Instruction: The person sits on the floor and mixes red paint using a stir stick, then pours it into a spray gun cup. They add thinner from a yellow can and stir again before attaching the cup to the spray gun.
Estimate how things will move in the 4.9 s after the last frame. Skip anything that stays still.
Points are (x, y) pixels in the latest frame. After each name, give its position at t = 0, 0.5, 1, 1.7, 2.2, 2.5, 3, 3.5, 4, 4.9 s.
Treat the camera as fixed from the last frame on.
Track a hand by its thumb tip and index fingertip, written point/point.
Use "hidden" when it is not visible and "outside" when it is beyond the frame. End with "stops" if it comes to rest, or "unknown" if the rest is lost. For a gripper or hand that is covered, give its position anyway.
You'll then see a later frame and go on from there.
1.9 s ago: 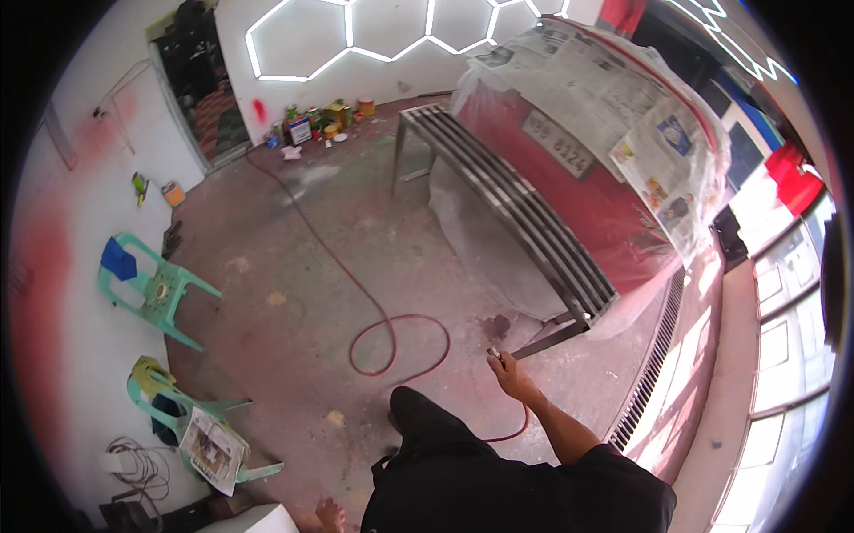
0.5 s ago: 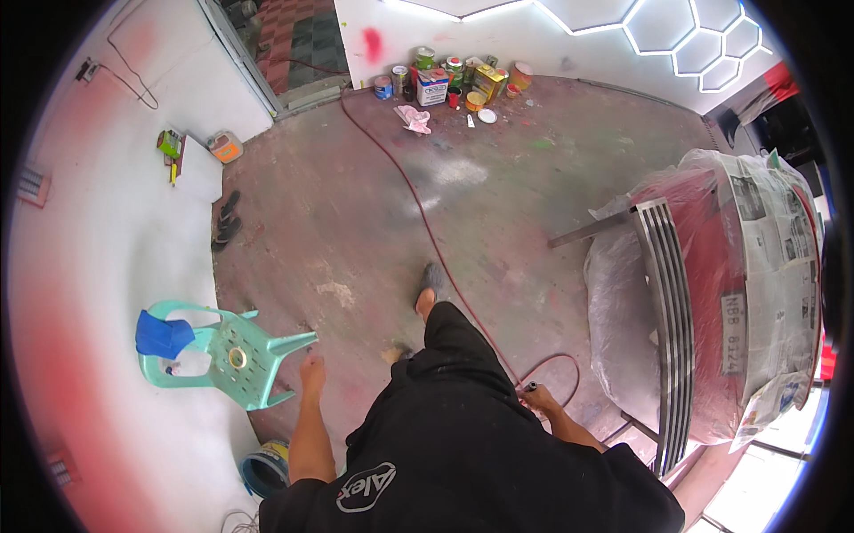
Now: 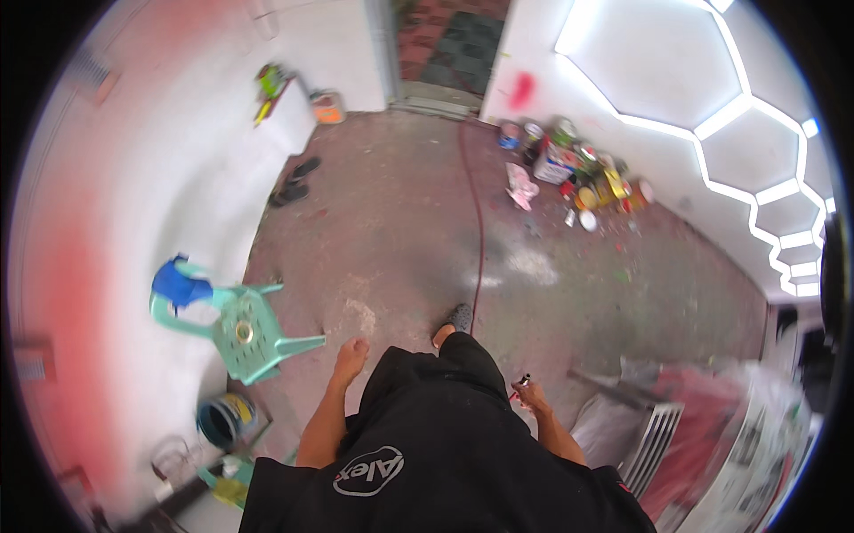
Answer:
red air hose: (480, 240) (464, 252) (460, 484) stops
left hand: (367, 342)/(365, 340) (369, 441)/(372, 443) (440, 439)/(441, 438) (452, 521)/(456, 513) outside outside outside outside outside outside
right hand: (511, 383)/(517, 393) (533, 279)/(539, 287) (353, 280)/(357, 279) (335, 478)/(336, 469) outside outside outside outside outside outside

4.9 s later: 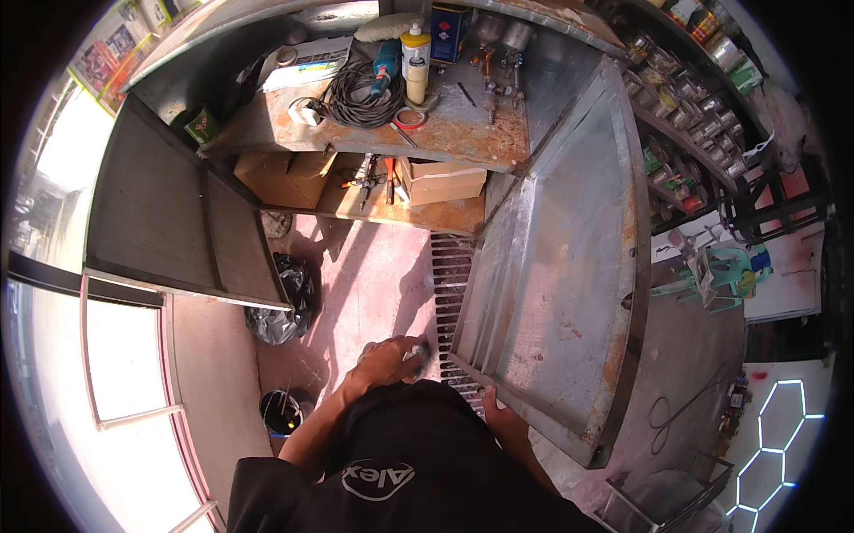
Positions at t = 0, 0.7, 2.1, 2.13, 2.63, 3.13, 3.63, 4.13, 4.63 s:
gray metal cabinet door with latch: (560, 273) (607, 266) (561, 262) (558, 257) (469, 185) (469, 185) (469, 185) hidden hidden
orange spray gun with plastic cup: (486, 56) (486, 56) (448, 345) (449, 356) outside outside outside hidden (786, 454)
round gray spray cup lid: hidden hidden hidden hidden (455, 433) outside outside (725, 498) (760, 446)
left hand: (423, 360)/(418, 342) (468, 206)/(471, 203) (522, 201)/(527, 190) (518, 215)/(523, 204) (430, 410)/(441, 398) (504, 504)/(525, 510) (609, 511)/(620, 512) (713, 502)/(720, 514) (754, 450)/(759, 453)
right hand: (486, 389)/(496, 381) (573, 394)/(564, 401) (551, 367)/(551, 384) (547, 363)/(547, 381) (442, 497)/(507, 465) outside outside (718, 490)/(731, 486) (748, 442)/(757, 440)

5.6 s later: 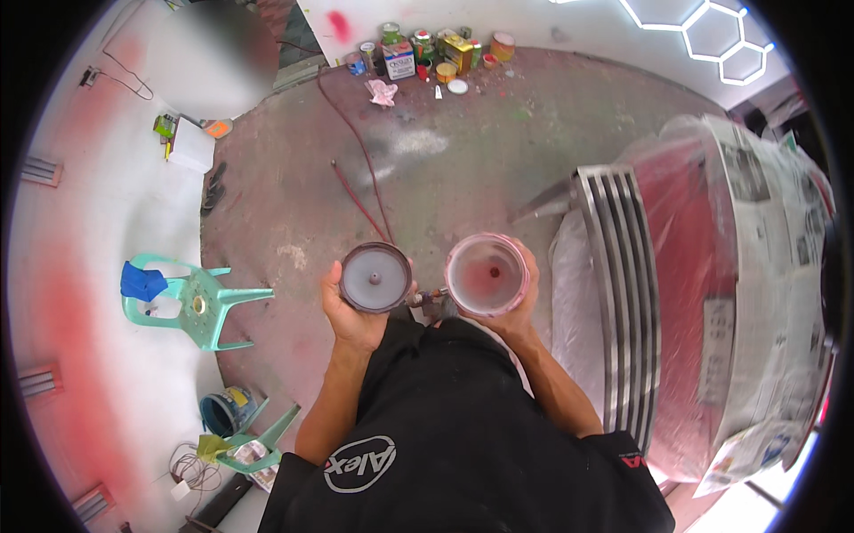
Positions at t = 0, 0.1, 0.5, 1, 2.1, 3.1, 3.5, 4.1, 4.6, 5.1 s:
orange spray gun with plastic cup: (467, 285) (467, 226) (455, 60) (421, 5) (400, 39) (376, 82) (352, 100) (344, 93) (342, 86) (338, 87)
round gray spray cup lid: (375, 278) (374, 226) (380, 91) (378, 69) (402, 94) stops
pink-stained white rag: (382, 92) (382, 92) (382, 92) (382, 92) (382, 92) (382, 92) (382, 92) (379, 91) (407, 80) (429, 68)
left hand: (330, 264)/(378, 247) (336, 223)/(378, 213) (362, 100)/(382, 103) (366, 85)/(373, 90) (394, 110)/(389, 108) (384, 91)/(386, 89) (362, 106)/(359, 105) (353, 100)/(353, 103) (349, 92)/(349, 94) (348, 92)/(343, 98)
right hand: (452, 306)/(507, 242) (457, 253)/(510, 193) (456, 92)/(499, 57) (421, 30)/(446, 5) (394, 55)/(402, 37) (432, 61)/(438, 59) (415, 67)/(414, 65) (381, 100)/(382, 96) (419, 68)/(418, 72) (437, 63)/(438, 62)

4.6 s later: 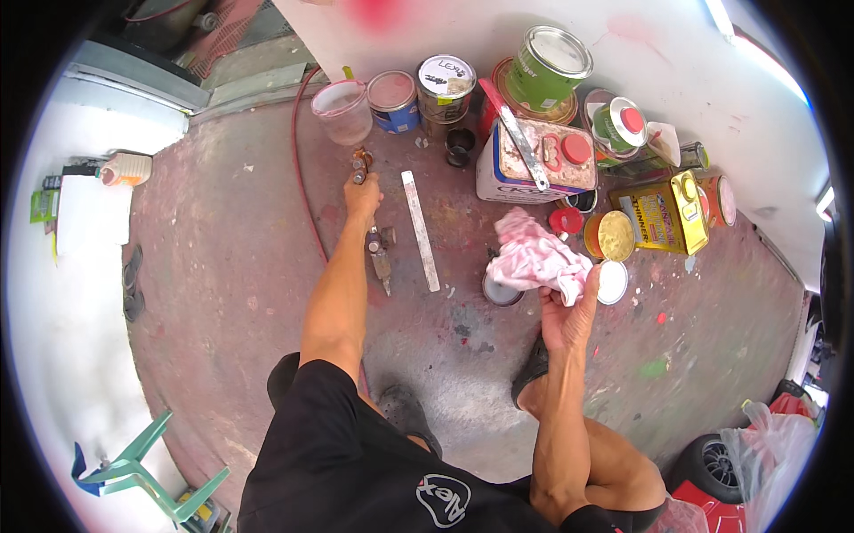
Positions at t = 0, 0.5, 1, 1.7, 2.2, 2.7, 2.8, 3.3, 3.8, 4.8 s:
orange spray gun with plastic cup: (358, 153) (346, 159) (363, 161) (363, 161) (363, 161) (363, 161) (363, 161) (348, 164) (338, 191) (313, 228)
pink-stained white rag: (536, 256) (613, 264) (618, 244) (593, 266) (566, 291) (454, 282) (451, 281) (501, 282) (471, 277) (412, 259)
left hand: (374, 173)/(374, 175) (370, 181)/(356, 182) (493, 135)/(457, 126) (505, 131)/(471, 122) (520, 271)/(499, 238) (387, 268)/(406, 265) (396, 269)/(417, 269) (356, 193)/(335, 199) (335, 227)/(336, 208) (266, 281)/(290, 226)
right hand: (591, 266)/(576, 259) (642, 296)/(639, 263) (633, 263)/(635, 257) (611, 279)/(605, 260) (579, 300)/(563, 267) (516, 258)/(508, 276) (497, 262)/(499, 262) (505, 267)/(508, 255) (474, 256)/(478, 239) (446, 215)/(410, 204)

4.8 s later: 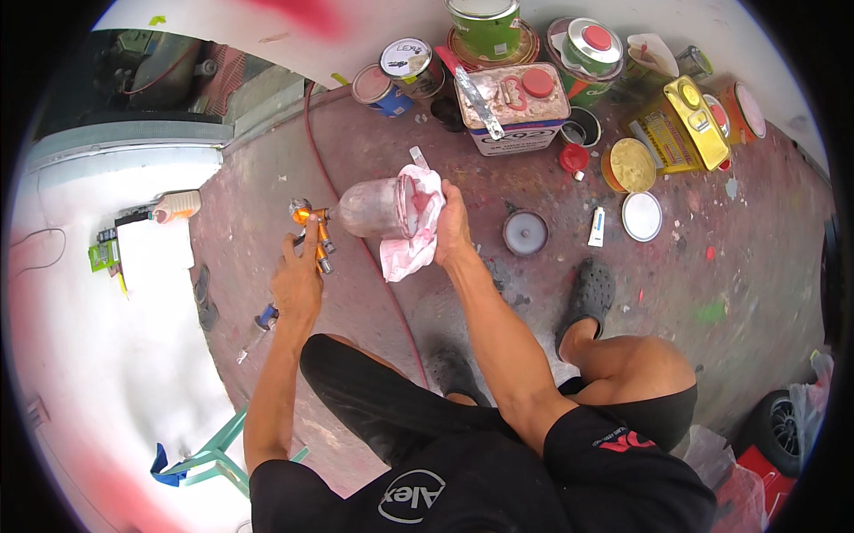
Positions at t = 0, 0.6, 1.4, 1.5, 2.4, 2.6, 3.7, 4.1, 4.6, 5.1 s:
orange spray gun with plastic cup: (327, 216) (317, 203) (327, 168) (315, 163) (358, 143) (355, 144) (368, 141) stops
pink-stained white rag: (415, 224) (406, 228) (414, 221) (415, 223) (479, 239) (482, 237) (463, 218) (450, 226) (442, 245) (440, 248)
metal stir stick with red tip: (471, 93) (471, 93) (471, 93) (471, 93) (471, 93) (471, 93) (455, 94) (410, 182) (444, 262) (444, 274)
left hand: (304, 267)/(312, 218) (281, 256)/(300, 204) (313, 221)/(310, 170) (324, 201)/(309, 161) (378, 153)/(374, 153) (378, 156)/(369, 156) (459, 112)/(436, 113) (414, 221)/(410, 219) (445, 289)/(436, 276) (428, 299)/(422, 295)
right hand: (445, 179)/(413, 177) (437, 179)/(405, 175) (446, 178)/(418, 185) (457, 177)/(426, 181) (512, 196)/(478, 197) (517, 196)/(483, 196) (505, 188)/(474, 179) (488, 187)/(454, 188) (467, 193)/(447, 220) (466, 193)/(441, 220)

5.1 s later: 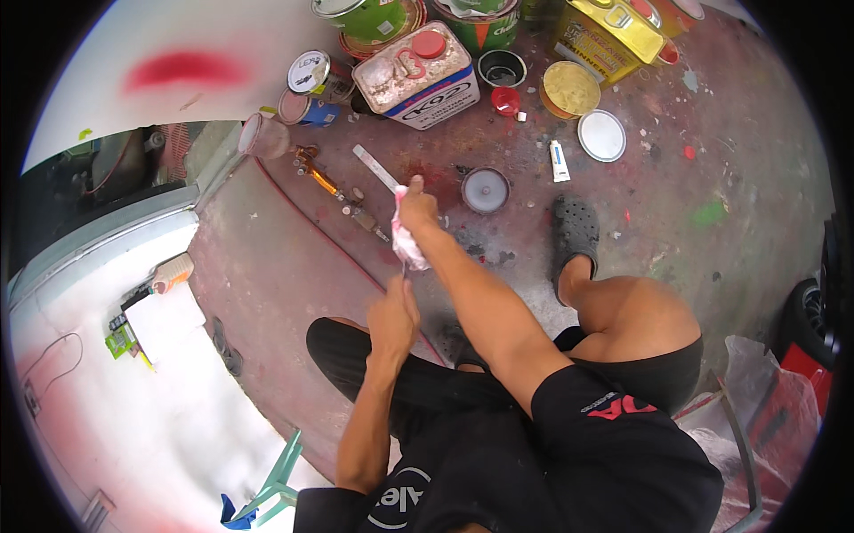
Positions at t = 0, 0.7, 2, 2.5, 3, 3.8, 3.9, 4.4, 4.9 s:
pink-stained white rag: (406, 235) (400, 246) (385, 242) (383, 235) (375, 243) (385, 240) (401, 225) (386, 241) (406, 192)
metal stir stick with red tip: (404, 260) (399, 261) (396, 260) (383, 249) (389, 263) (400, 274) (405, 278) (386, 259) (349, 271)
left hand: (402, 287)/(397, 285) (410, 273)/(403, 270) (397, 283)/(391, 282) (393, 261)/(388, 260) (387, 284)/(381, 283) (393, 303)/(388, 297) (385, 325)/(384, 318) (395, 278)/(390, 274) (353, 311)/(366, 306)
right hand: (410, 175)/(400, 208) (419, 187)/(403, 217) (411, 189)/(401, 217) (398, 177)/(388, 208) (400, 187)/(385, 218) (411, 182)/(397, 207) (417, 172)/(407, 194) (408, 187)/(387, 218) (425, 138)/(405, 160)

